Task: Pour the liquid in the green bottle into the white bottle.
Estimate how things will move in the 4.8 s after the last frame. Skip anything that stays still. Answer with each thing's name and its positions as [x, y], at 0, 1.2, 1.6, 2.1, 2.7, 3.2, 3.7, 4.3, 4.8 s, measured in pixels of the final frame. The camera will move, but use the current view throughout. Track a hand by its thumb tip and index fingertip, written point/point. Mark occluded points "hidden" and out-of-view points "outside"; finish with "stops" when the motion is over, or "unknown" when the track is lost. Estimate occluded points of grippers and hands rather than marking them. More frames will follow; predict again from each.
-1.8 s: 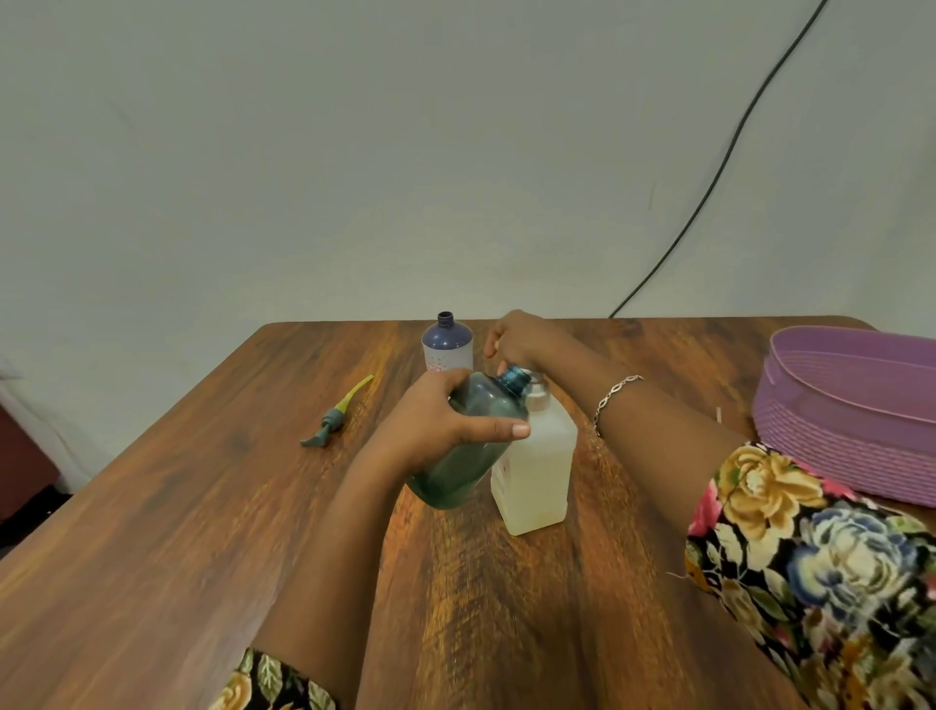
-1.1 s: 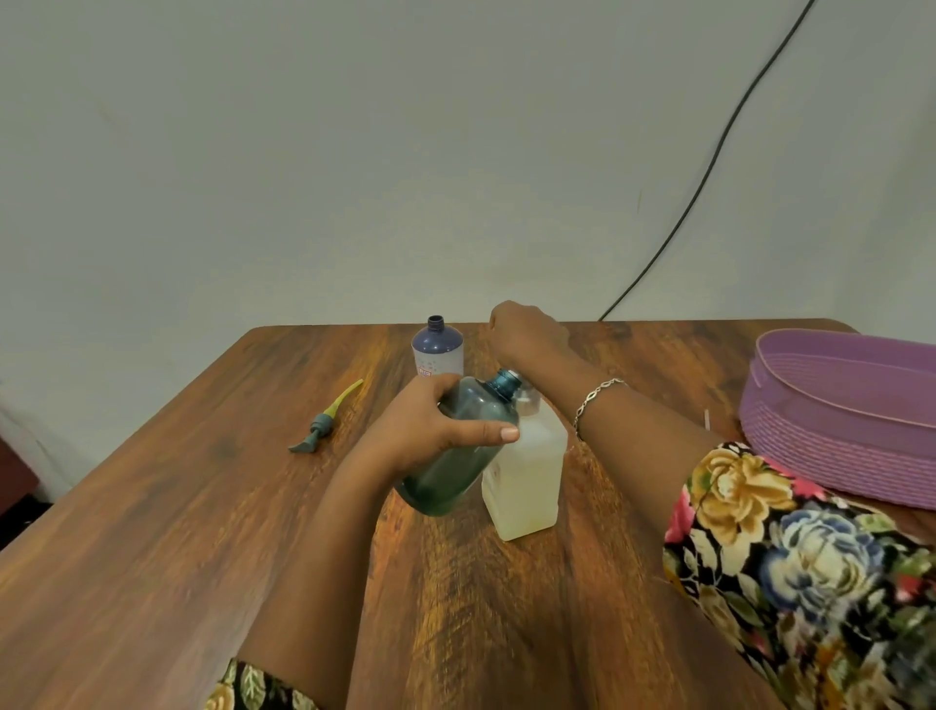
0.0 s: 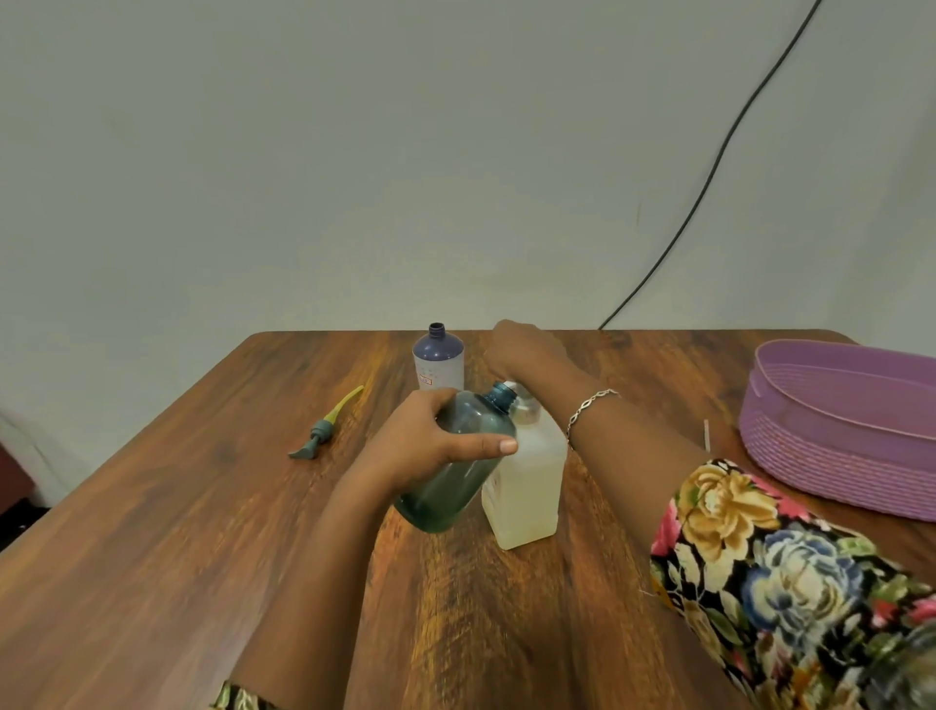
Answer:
right hand: [506, 350]/[498, 357] [498, 357]/[496, 360] [487, 348]/[485, 347] [484, 353]/[485, 350] [488, 344]/[487, 344] [491, 345]/[492, 344] [493, 353]/[492, 352] [498, 346]/[494, 348] [501, 344]/[494, 342]

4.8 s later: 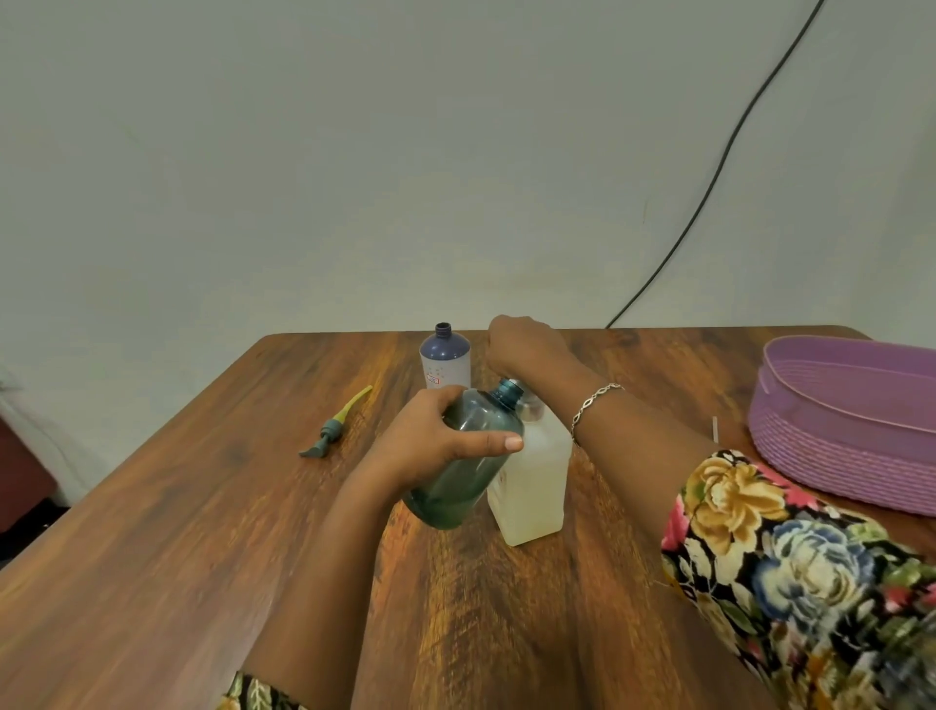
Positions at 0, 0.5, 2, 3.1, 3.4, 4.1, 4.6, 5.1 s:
right hand: [505, 345]/[498, 344] [505, 344]/[499, 349] [491, 363]/[487, 357] [496, 363]/[495, 360] [486, 351]/[490, 348] [492, 361]/[495, 361] [488, 375]/[491, 362] [495, 358]/[496, 354]

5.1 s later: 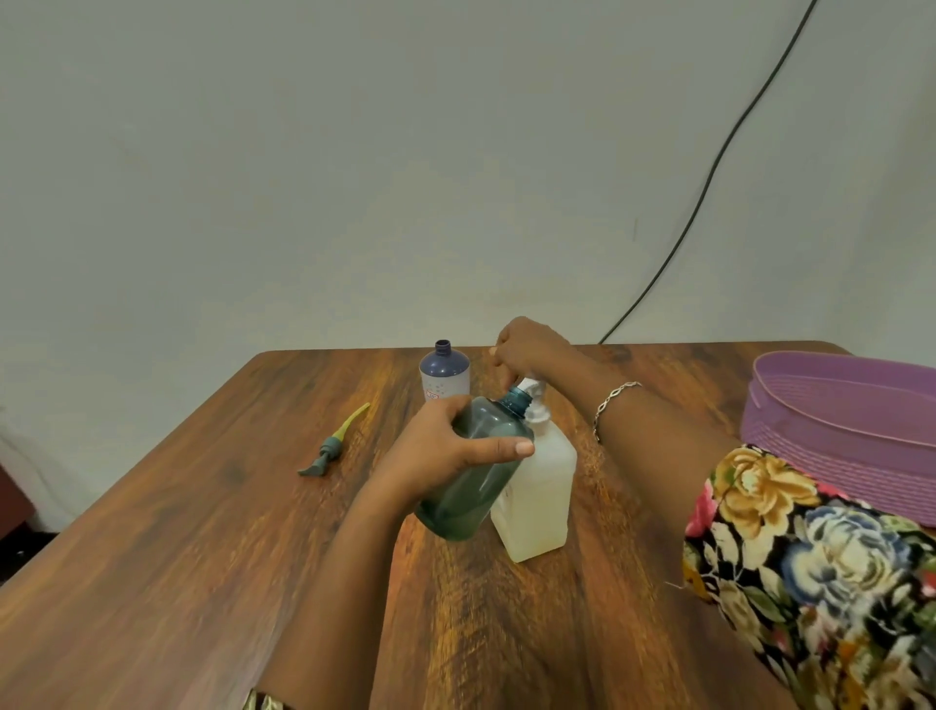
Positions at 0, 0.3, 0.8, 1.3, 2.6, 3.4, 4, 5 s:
left hand: [538, 446]/[505, 421] [533, 446]/[504, 424] [521, 441]/[499, 427] [523, 430]/[498, 417] [541, 442]/[502, 417] stops
right hand: [494, 374]/[495, 369] [507, 370]/[507, 365] [500, 372]/[505, 379] [487, 372]/[491, 370] [485, 359]/[484, 366] [497, 364]/[490, 364] [491, 373]/[485, 371] [475, 357]/[474, 366]

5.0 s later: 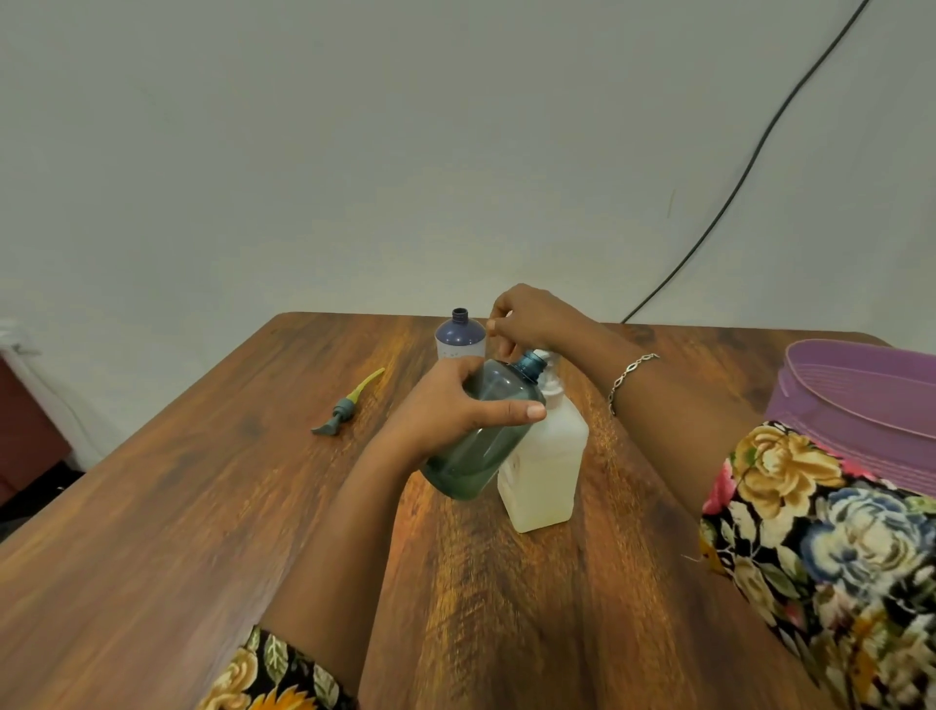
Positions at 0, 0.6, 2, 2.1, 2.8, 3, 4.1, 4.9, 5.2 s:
right hand: [493, 323]/[492, 332] [490, 324]/[491, 336] [515, 330]/[515, 332] [515, 336]/[516, 342] [512, 334]/[509, 338] [493, 336]/[497, 337] [499, 321]/[504, 331] stops

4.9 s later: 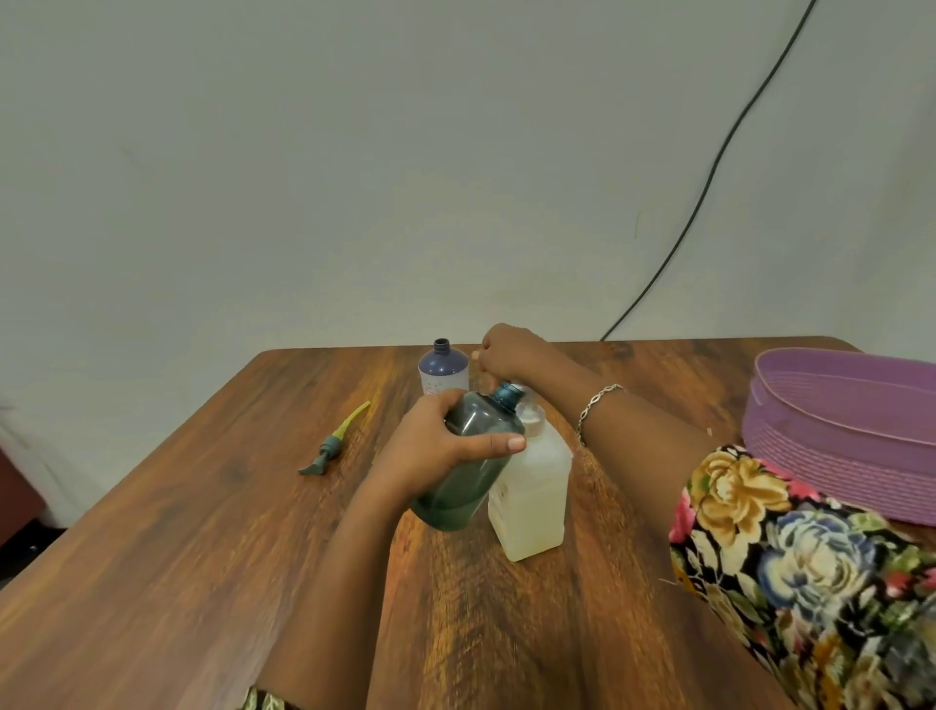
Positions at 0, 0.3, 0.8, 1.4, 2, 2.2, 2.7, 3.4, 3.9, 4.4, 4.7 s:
left hand: [523, 436]/[494, 408] [522, 451]/[495, 419] [543, 449]/[502, 414] [531, 448]/[501, 417] [523, 442]/[498, 413] [526, 449]/[499, 422] [532, 447]/[503, 419] [529, 450]/[504, 418] [527, 445]/[501, 413] [519, 441]/[498, 407] [530, 447]/[508, 415]
right hand: [481, 351]/[486, 361] [485, 356]/[486, 367] [515, 352]/[507, 356] [507, 357]/[499, 358] [499, 386]/[509, 402] [498, 393]/[505, 410] [495, 386]/[504, 404] [486, 387]/[495, 407] [461, 381]/[479, 403] [458, 382]/[478, 400] [479, 392]/[497, 412]

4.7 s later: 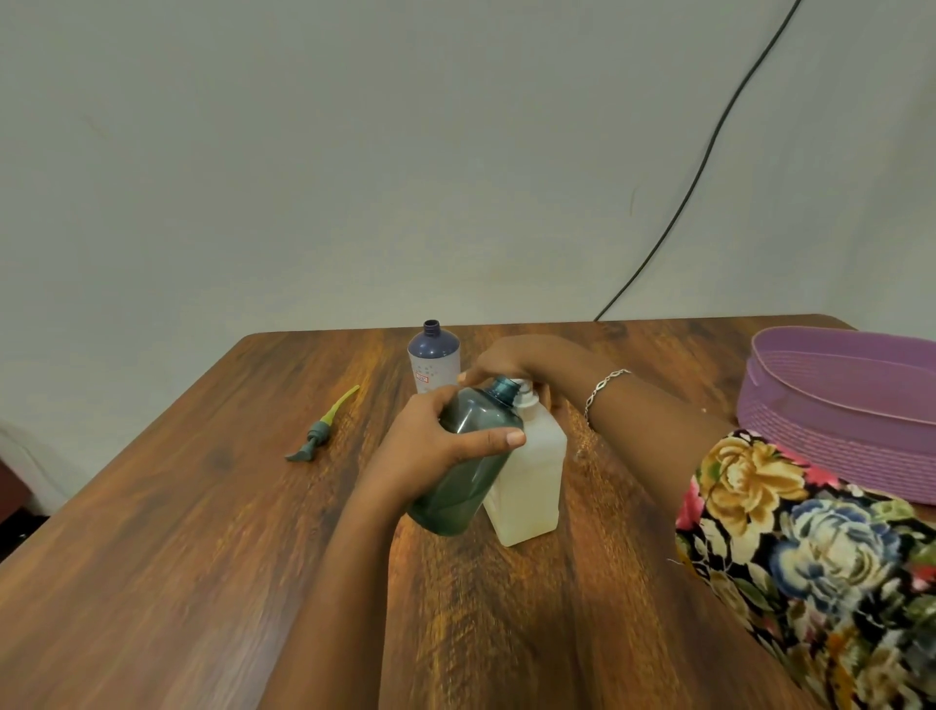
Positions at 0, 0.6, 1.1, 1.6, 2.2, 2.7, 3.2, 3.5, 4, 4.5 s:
left hand: [522, 434]/[499, 400] [518, 441]/[496, 407] [530, 438]/[492, 395] [528, 431]/[468, 382] [532, 431]/[467, 370] stops
right hand: [469, 376]/[488, 396] [452, 371]/[478, 377] [449, 366]/[473, 376] [450, 351]/[480, 362] [465, 361]/[480, 378] [456, 358]/[480, 381] [445, 354]/[472, 386] [452, 365]/[475, 383] [448, 350]/[472, 371] [451, 336]/[474, 368]

